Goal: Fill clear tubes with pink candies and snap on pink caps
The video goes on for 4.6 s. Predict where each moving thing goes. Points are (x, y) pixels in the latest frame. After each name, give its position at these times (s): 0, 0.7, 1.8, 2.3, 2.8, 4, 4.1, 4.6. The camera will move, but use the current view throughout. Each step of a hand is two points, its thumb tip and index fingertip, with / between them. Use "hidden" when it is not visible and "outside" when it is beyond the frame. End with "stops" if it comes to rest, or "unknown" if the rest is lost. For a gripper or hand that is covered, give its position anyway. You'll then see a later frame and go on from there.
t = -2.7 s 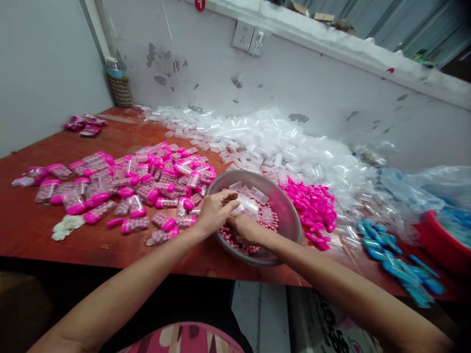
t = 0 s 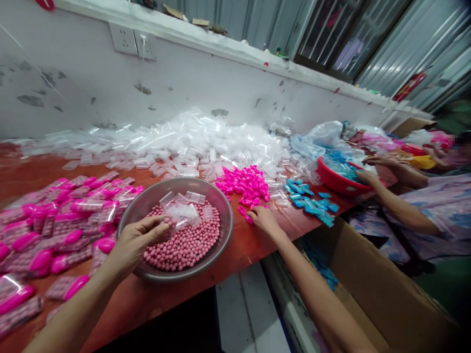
clear plastic tube: (166, 227) (158, 227) (159, 230) (161, 241) (156, 230) hidden hidden hidden
pink cap: (247, 215) (197, 215) (177, 210) (170, 234) (167, 219) hidden hidden hidden
left hand: (169, 227)/(171, 219) (159, 226)/(168, 221) (159, 229)/(171, 226) (163, 239)/(176, 235) (155, 228)/(167, 220) (123, 210)/(128, 196) (132, 215)/(138, 202) (134, 216)/(139, 205)
right hand: (248, 212)/(250, 215) (198, 208)/(196, 201) (180, 218)/(172, 203) (176, 239)/(164, 230) (187, 217)/(182, 211) (169, 231)/(165, 223) (165, 234)/(161, 223) (187, 237)/(191, 235)

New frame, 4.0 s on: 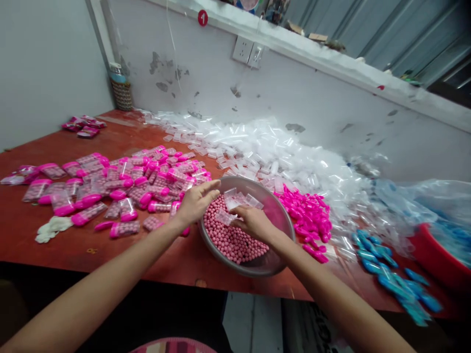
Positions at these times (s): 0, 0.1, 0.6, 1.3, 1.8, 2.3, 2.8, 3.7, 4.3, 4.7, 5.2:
clear plastic tube: (226, 217) (225, 217) (229, 214) (236, 206) (246, 217) (247, 219) (240, 210) (238, 212) (239, 222) (238, 223) (241, 227)
left hand: (219, 190)/(221, 180) (221, 197)/(224, 187) (220, 198)/(223, 190) (232, 211)/(238, 200) (250, 222)/(250, 220) (248, 224)/(249, 221) (242, 212)/(239, 204) (237, 199)/(243, 207) (246, 228)/(252, 223) (245, 225)/(251, 219) (246, 229)/(254, 219)
right hand: (233, 222)/(230, 214) (227, 222)/(225, 211) (243, 234)/(246, 235) (238, 217)/(231, 206) (254, 225)/(250, 211) (254, 227)/(252, 221) (268, 231)/(263, 217) (305, 226)/(306, 225) (253, 227)/(248, 217) (251, 230)/(246, 219) (256, 221)/(249, 213)

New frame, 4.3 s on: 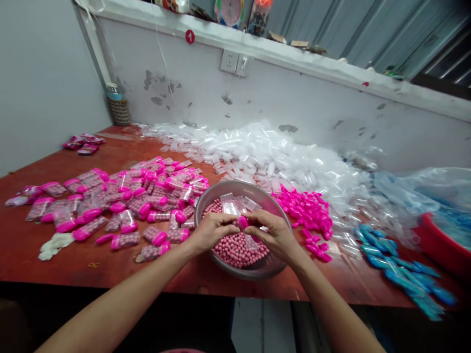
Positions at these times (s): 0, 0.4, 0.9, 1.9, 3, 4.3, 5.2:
clear plastic tube: hidden hidden hidden (226, 200) (232, 230) hidden (234, 215)
left hand: (241, 230)/(247, 225) (239, 228)/(246, 221) (241, 231)/(249, 221) (201, 192)/(204, 183) (211, 204)/(216, 199) (209, 207)/(213, 203) (235, 224)/(240, 219)
right hand: (247, 229)/(243, 219) (246, 232)/(241, 221) (250, 223)/(243, 215) (227, 198)/(235, 198) (235, 233)/(230, 225) (229, 237)/(230, 238) (242, 222)/(236, 206)

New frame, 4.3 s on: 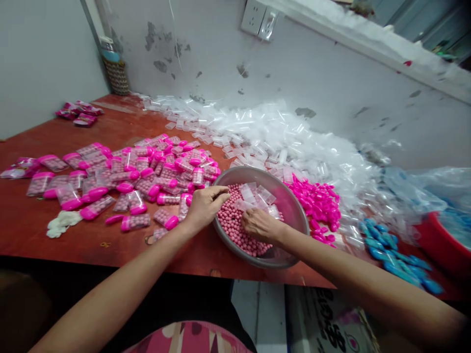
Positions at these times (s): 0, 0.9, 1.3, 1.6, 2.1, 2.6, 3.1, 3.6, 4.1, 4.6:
clear plastic tube: hidden (255, 205) (266, 212) (258, 209) (259, 212) (260, 210) (258, 212) (259, 213) (259, 219) (254, 224)
pink cap: hidden hidden hidden hidden hidden (304, 221) (296, 220) (285, 219) (269, 217) (262, 221)
left hand: (228, 194)/(231, 190) (256, 214)/(261, 210) (267, 219)/(268, 213) (264, 208)/(258, 202) (263, 211)/(259, 205) (265, 212)/(262, 207) (269, 214)/(263, 209) (266, 215)/(266, 213) (264, 221)/(269, 220) (259, 224)/(265, 226)
right hand: (242, 225)/(242, 226) (265, 213)/(258, 196) (273, 217)/(269, 212) (310, 233)/(304, 220) (325, 222)/(331, 228) (308, 228)/(305, 222) (301, 242)/(297, 229) (314, 231)/(311, 228) (273, 223)/(268, 213) (267, 228)/(261, 220)

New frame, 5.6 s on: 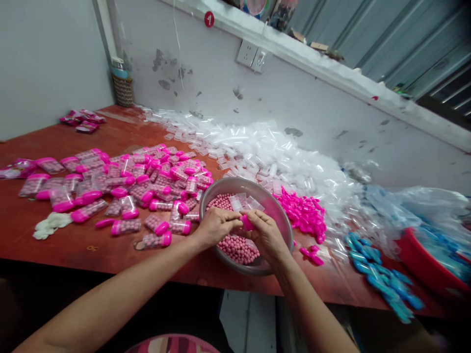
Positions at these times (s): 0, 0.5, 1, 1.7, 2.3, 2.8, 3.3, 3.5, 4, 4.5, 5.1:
clear plastic tube: hidden (254, 237) (250, 241) hidden hidden (250, 219) (252, 225) (246, 221) (243, 217) (248, 219) (247, 219)
pink cap: (296, 237) (296, 237) (296, 237) (296, 237) (296, 237) (296, 237) (296, 237) (296, 237) (296, 237) (291, 229) (258, 212)
left hand: (242, 222)/(247, 223) (199, 169)/(195, 152) (233, 212)/(236, 206) (232, 216)/(233, 214) (230, 213)/(234, 209) (245, 221)/(253, 217) (251, 230)/(255, 227) (250, 223)/(250, 217) (248, 217)/(246, 212) (253, 220)/(248, 214) (251, 221)/(251, 214)
right hand: (249, 214)/(243, 213) (259, 236)/(251, 235) (255, 243)/(257, 243) (251, 240)/(248, 241) (229, 245)/(223, 238) (252, 227)/(249, 212) (259, 238)/(255, 230) (261, 229)/(259, 225) (304, 236)/(300, 238) (286, 230)/(287, 231) (256, 217)/(252, 204)

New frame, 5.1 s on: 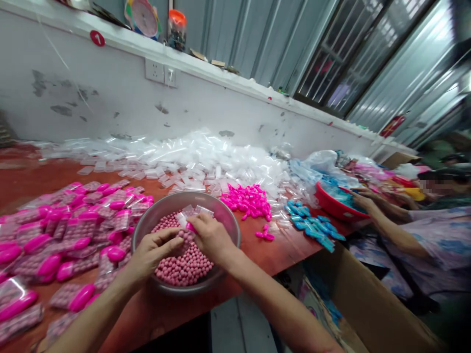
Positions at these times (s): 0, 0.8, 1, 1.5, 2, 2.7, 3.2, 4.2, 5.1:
clear plastic tube: (183, 238) (180, 247) (181, 254) (179, 247) (178, 255) hidden hidden hidden hidden
pink cap: (190, 227) (179, 243) (180, 250) (176, 242) (173, 252) hidden hidden hidden hidden
clear plastic tube: hidden hidden hidden hidden hidden (173, 249) (174, 228) hidden (186, 234)
left hand: (184, 240)/(188, 230) (183, 248)/(192, 239) (183, 252)/(193, 246) (180, 243)/(189, 232) (183, 252)/(191, 238) (151, 234)/(157, 219) (178, 236)/(178, 224) (164, 225)/(167, 215) (184, 240)/(189, 233)
right hand: (195, 231)/(188, 219) (193, 249)/(189, 243) (193, 253)/(187, 250) (204, 235)/(201, 228) (186, 246)/(183, 240) (178, 254)/(169, 248) (179, 233)/(176, 216) (174, 260)/(168, 262) (193, 244)/(192, 235)

